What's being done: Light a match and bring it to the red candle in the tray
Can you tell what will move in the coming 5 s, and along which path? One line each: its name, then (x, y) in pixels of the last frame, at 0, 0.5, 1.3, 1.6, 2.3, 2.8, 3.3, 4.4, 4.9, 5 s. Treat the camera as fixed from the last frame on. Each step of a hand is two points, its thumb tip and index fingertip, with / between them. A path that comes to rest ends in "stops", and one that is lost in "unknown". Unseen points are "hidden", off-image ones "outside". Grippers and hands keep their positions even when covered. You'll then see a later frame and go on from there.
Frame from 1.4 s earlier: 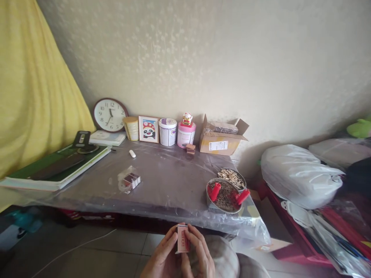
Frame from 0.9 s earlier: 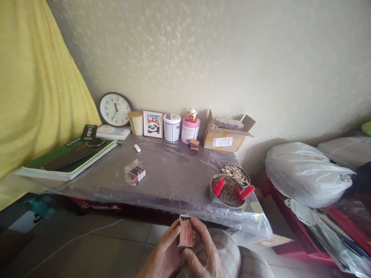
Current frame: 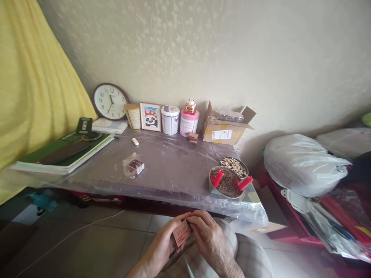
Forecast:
small red-printed matchbox: (182, 233) (182, 233) (180, 235) (181, 235) (181, 236) (181, 236) (180, 227) (180, 222) (188, 220) (191, 219)
left hand: (181, 220)/(191, 214) (181, 219)/(192, 213) (180, 220)/(190, 215) (180, 222)/(190, 215) (180, 222)/(189, 215) (180, 222)/(189, 216) (178, 214)/(188, 213) (183, 208)/(184, 214) (186, 207)/(189, 211) (190, 211)/(193, 211)
right hand: (194, 224)/(187, 222) (195, 226)/(187, 225) (193, 227)/(187, 227) (193, 228)/(188, 230) (193, 228)/(188, 232) (195, 227)/(192, 231) (202, 218)/(202, 219) unknown

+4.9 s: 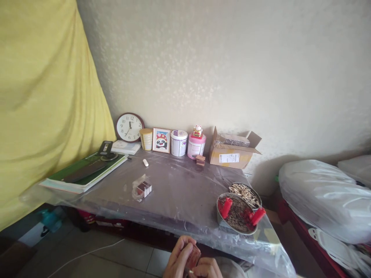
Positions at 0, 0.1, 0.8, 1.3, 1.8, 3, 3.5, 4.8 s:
small red-printed matchbox: (192, 258) (196, 258) (205, 254) (203, 254) (205, 254) (202, 250) (192, 248) (184, 239)
wooden matchstick: hidden hidden (236, 252) (233, 245) (217, 253) (211, 251) (242, 233) (238, 206)
left hand: (191, 241)/(194, 246) (195, 247)/(199, 247) (199, 258)/(204, 245) (199, 254)/(202, 248) (201, 254)/(205, 248) (198, 250)/(201, 246) (189, 246)/(192, 244) (180, 236)/(184, 235)

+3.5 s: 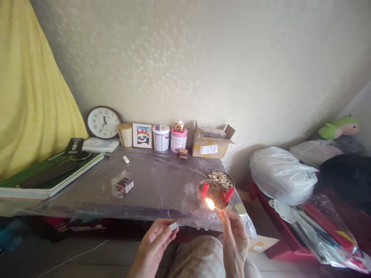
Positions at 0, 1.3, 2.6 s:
small red-printed matchbox: (173, 226) (166, 221) (166, 222)
wooden matchstick: (216, 208) (213, 187) (212, 187)
left hand: (170, 224)/(174, 223) (162, 219)/(166, 219) (162, 219)/(166, 220)
right hand: (222, 214)/(223, 215) (218, 190)/(218, 193) (216, 188)/(216, 192)

